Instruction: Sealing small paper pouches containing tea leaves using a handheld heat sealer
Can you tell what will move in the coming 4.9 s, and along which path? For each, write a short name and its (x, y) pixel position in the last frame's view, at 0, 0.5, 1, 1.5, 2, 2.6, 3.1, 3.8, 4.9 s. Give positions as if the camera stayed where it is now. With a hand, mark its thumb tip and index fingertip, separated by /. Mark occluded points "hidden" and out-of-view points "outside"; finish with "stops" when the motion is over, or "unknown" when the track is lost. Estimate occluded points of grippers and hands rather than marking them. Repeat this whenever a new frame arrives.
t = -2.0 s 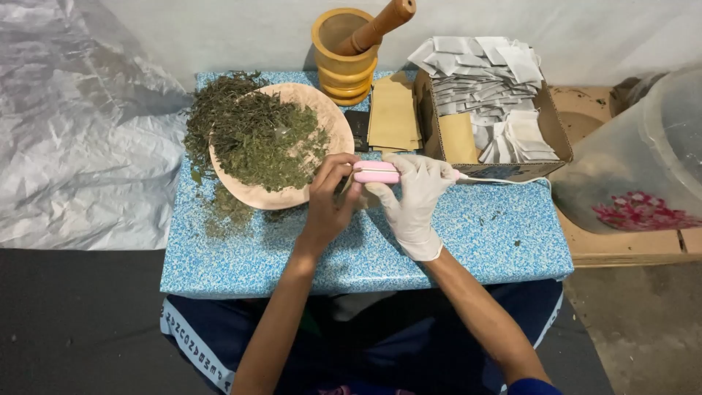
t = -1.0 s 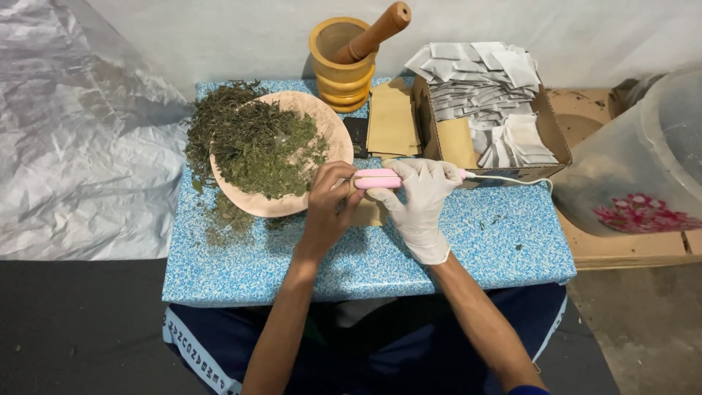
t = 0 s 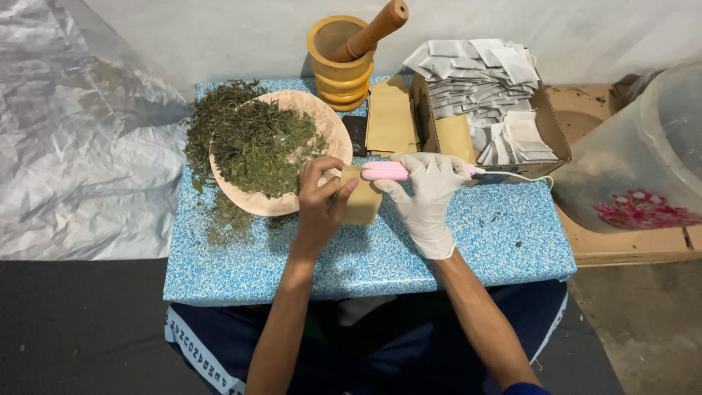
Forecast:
pink handheld heat sealer: (399, 171) (409, 165) (412, 162) (425, 159) (420, 165) (420, 166) (416, 167) (413, 165) (393, 172)
brown paper pouch: (359, 196) (351, 188) (351, 186) (341, 184) (348, 189) (354, 189) (354, 192) (353, 189) (358, 197)
left hand: (358, 176)/(345, 194) (346, 171)/(337, 188) (343, 171)/(341, 183) (333, 171)/(331, 177) (339, 173)/(340, 175) (348, 175)/(344, 183) (351, 178)/(343, 194) (349, 177)/(342, 190) (359, 182)/(354, 190)
right hand: (368, 183)/(394, 160) (377, 176)/(403, 150) (379, 174)/(406, 148) (392, 167)/(419, 144) (389, 176)/(413, 150) (387, 179)/(413, 148) (384, 181)/(410, 147) (382, 181)/(406, 144) (362, 191)/(383, 151)

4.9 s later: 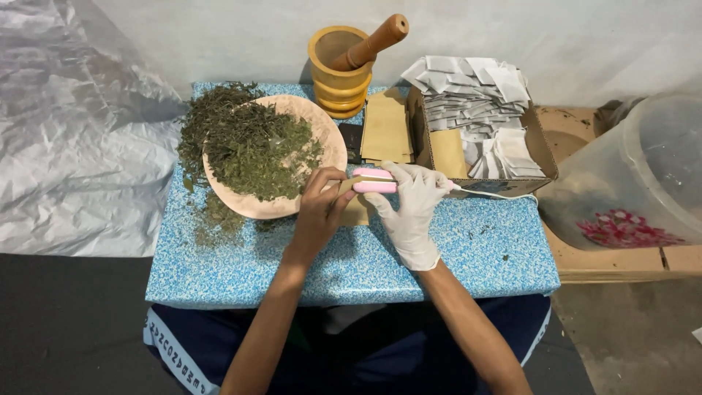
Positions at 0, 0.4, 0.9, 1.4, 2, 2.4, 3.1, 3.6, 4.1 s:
pink handheld heat sealer: (389, 181) (384, 184) (384, 180) (384, 180) (386, 189) (387, 197) (385, 194) (390, 187) (392, 185)
brown paper pouch: (353, 204) (356, 205) (357, 204) (358, 204) (355, 211) (361, 217) (361, 215) stops
left hand: (355, 189)/(350, 197) (356, 192)/(358, 190) (357, 190)/(362, 183) (357, 189)/(360, 185) (357, 198)/(352, 195) (361, 207)/(362, 205) (358, 201)/(365, 201) (359, 193)/(357, 202) (361, 192)/(355, 202)
right hand: (358, 199)/(381, 160) (355, 201)/(377, 162) (357, 199)/(375, 160) (358, 198)/(376, 159) (358, 205)/(378, 170) (360, 214)/(378, 175) (355, 213)/(379, 171) (357, 199)/(384, 169) (358, 198)/(382, 171)

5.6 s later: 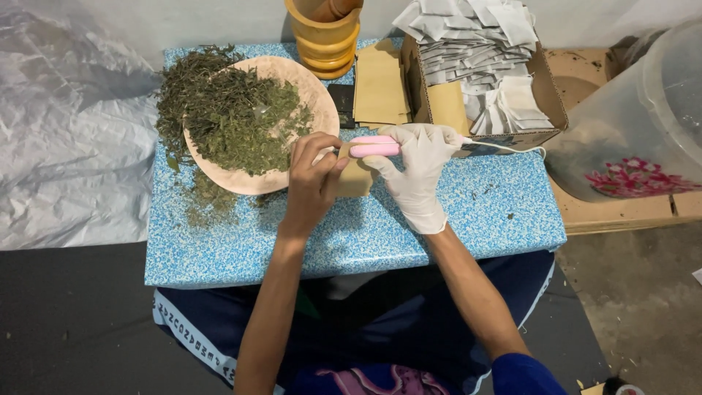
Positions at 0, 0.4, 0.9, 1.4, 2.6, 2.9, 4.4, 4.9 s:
pink handheld heat sealer: (391, 146) (394, 143) (404, 138) (410, 137) (401, 144) (401, 144) (396, 150) (395, 149)
brown paper pouch: (353, 172) (352, 170) (350, 164) (349, 163) (343, 150) (345, 150) (344, 159) (346, 158)
left hand: (348, 153)/(339, 169) (342, 152)/(333, 172) (338, 150)/(328, 171) (335, 149)/(327, 171) (329, 151)/(339, 144) (328, 152)/(339, 142) (323, 155)/(334, 142) (310, 152)/(332, 135)
right hand: (357, 165)/(379, 131) (360, 162)/(383, 131) (373, 153)/(396, 127) (376, 150)/(400, 123) (368, 161)/(393, 128) (366, 161)/(391, 129) (361, 169)/(384, 130) (360, 169)/(383, 131)

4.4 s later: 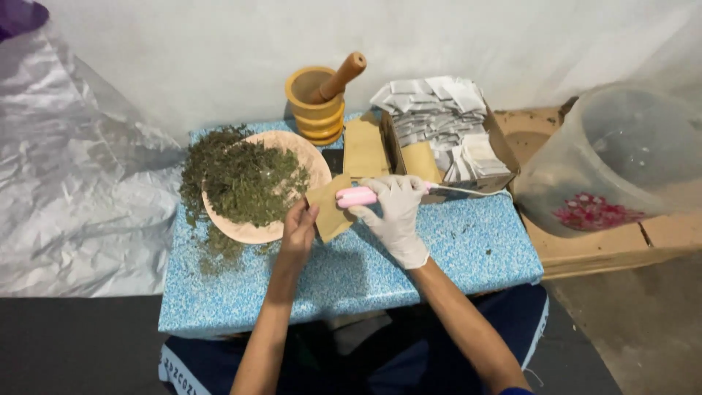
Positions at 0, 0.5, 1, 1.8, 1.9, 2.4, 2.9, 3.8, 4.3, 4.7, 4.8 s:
left hand: (314, 205)/(324, 194) (303, 202)/(322, 188) (324, 206)/(328, 190) (318, 195)/(310, 189) (315, 195)/(311, 191) (310, 194)/(316, 193) (311, 195)/(315, 195) (329, 200)/(329, 204) (336, 203)/(333, 204) (333, 204)/(330, 210) (333, 205)/(329, 210)
right hand: (343, 212)/(360, 180) (341, 211)/(359, 181) (340, 217)/(355, 182) (347, 206)/(366, 177) (353, 202)/(372, 174) (350, 200)/(372, 169) (350, 200)/(370, 167) (340, 211)/(358, 172) (333, 214)/(357, 173) stops

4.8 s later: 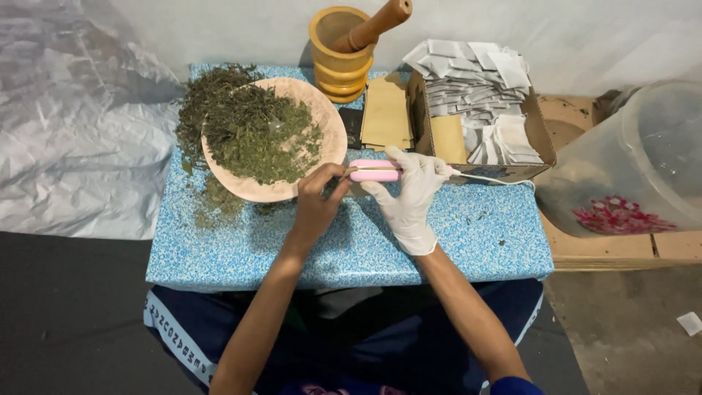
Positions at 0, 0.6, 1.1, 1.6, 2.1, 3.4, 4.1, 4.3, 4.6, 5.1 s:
pink handheld heat sealer: (389, 170) (390, 173) (389, 176) (388, 176) (389, 177) (377, 180) (376, 182) (379, 182) (397, 170) (396, 171)
brown paper pouch: (355, 183) (356, 187) (357, 193) (356, 192) (350, 193) (352, 195) (353, 198) (356, 198) (361, 186) (364, 193)
left hand: (354, 174)/(348, 179) (357, 181)/(354, 182) (360, 181)/(357, 190) (360, 183)/(358, 192) (369, 196)/(363, 184) (359, 183)/(357, 196) (358, 184)/(357, 197) (361, 186)/(358, 196) (373, 192)/(367, 189) (363, 180)/(363, 186)
right hand: (354, 186)/(388, 146) (354, 189)/(387, 148) (354, 192)/(387, 150) (355, 194)/(387, 151) (355, 194)/(385, 154) (350, 199)/(369, 157) (345, 195)/(366, 159) (349, 195)/(369, 162) (361, 186)/(392, 158) (360, 185)/(392, 159)

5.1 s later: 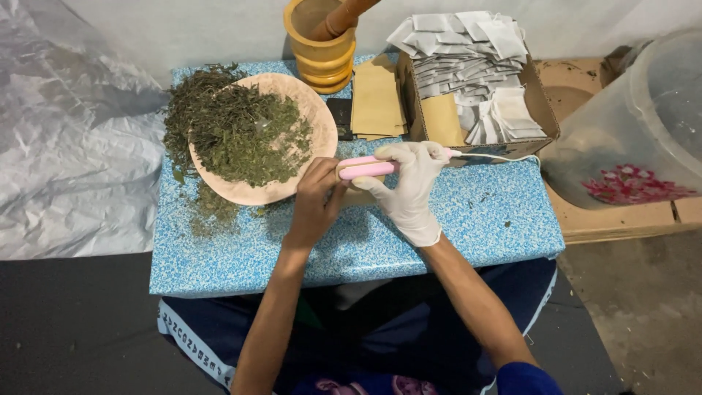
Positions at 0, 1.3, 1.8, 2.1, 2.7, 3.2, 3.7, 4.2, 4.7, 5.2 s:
pink handheld heat sealer: (384, 165) (399, 159) (406, 154) (416, 153) (374, 200) (377, 204) (393, 198) stops
brown paper pouch: (354, 189) (349, 184) (341, 181) (310, 165) (298, 165) (310, 166) (411, 169) (480, 94) (457, 89) (444, 105)
left hand: (352, 175)/(354, 182) (342, 171)/(339, 183) (330, 168)/(330, 180) (295, 160)/(305, 170) (284, 159)/(296, 164) (297, 159)/(309, 167) (403, 158)/(411, 167) (462, 123)/(464, 87) (460, 126)/(446, 98) (468, 124)/(446, 122)
right hand: (347, 183)/(378, 152) (358, 171)/(399, 161) (367, 167)/(408, 156) (378, 165)/(420, 150) (346, 221)/(359, 183) (345, 233)/(360, 181) (424, 185)/(435, 177) (492, 108)/(499, 91) (469, 106)/(467, 93) (461, 108)/(456, 105)

